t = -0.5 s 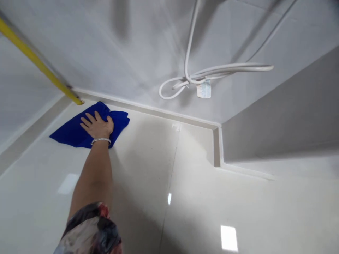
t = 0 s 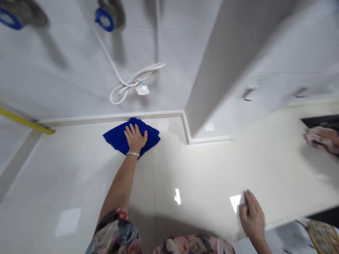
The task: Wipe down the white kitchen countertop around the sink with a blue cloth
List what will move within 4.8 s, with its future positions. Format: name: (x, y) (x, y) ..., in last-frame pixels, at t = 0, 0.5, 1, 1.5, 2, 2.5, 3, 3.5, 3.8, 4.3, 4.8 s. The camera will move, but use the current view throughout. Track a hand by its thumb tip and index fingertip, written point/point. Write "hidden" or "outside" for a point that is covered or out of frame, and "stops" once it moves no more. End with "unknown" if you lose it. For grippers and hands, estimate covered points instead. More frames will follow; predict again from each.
blue cleaning cloth: (132, 137) (183, 168) (224, 190) (238, 177) (247, 167) (270, 160) (264, 183) (226, 195) (185, 185) (174, 202) (223, 198)
left hand: (143, 131)/(133, 125) (198, 173)/(193, 156) (239, 201)/(244, 186) (250, 186)/(257, 176) (256, 177)/(266, 170) (284, 167)/(287, 158) (277, 192)/(285, 184) (234, 200)/(242, 190) (193, 187)/(195, 174) (188, 203)/(185, 183) (240, 218)/(242, 197)
right hand: (243, 203)/(243, 190) (241, 197)/(241, 185) (257, 205)/(252, 193) (263, 216)/(267, 202) (253, 195)/(268, 183) (290, 238)/(295, 226) (291, 247)/(284, 230) (270, 243)/(262, 228) (254, 228)/(249, 215) (235, 209)/(236, 194) (242, 208)/(241, 189)

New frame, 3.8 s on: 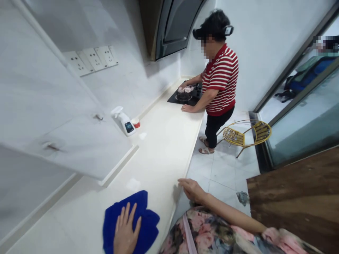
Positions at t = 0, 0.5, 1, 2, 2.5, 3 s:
blue cleaning cloth: (130, 224) outside (161, 194) outside outside outside
left hand: (137, 217)/(135, 204) (138, 237)/(126, 224) (177, 192)/(170, 178) outside outside outside
right hand: (184, 188)/(177, 185) (176, 189)/(167, 180) (178, 183)/(169, 173) (179, 187)/(172, 177) (181, 188)/(173, 175) (179, 190)/(172, 177)

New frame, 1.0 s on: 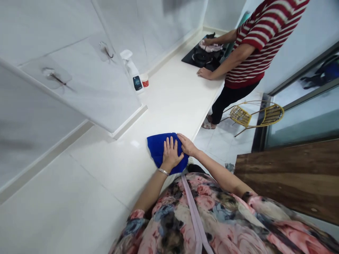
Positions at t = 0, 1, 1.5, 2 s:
blue cleaning cloth: (167, 152) outside outside (42, 202)
left hand: (182, 153)/(176, 140) outside outside (50, 181)/(31, 194)

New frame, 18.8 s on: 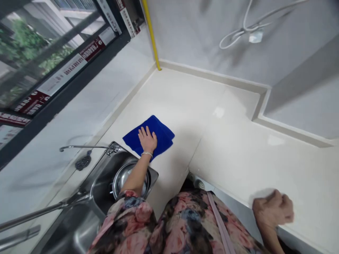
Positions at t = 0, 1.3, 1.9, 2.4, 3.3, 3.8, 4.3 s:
blue cleaning cloth: (149, 138) (181, 165) (218, 115) (225, 97) (238, 161) (192, 144) hidden
left hand: (154, 133)/(146, 127) (187, 170)/(196, 160) (228, 112)/(229, 105) (238, 96)/(237, 88) (250, 168)/(260, 161) (200, 143)/(202, 134) unknown
right hand: (262, 197)/(278, 187) (259, 196)/(272, 186) (262, 195)/(273, 185) (263, 195)/(273, 182) (259, 186)/(267, 176) (260, 189)/(269, 177) (260, 191)/(268, 179)

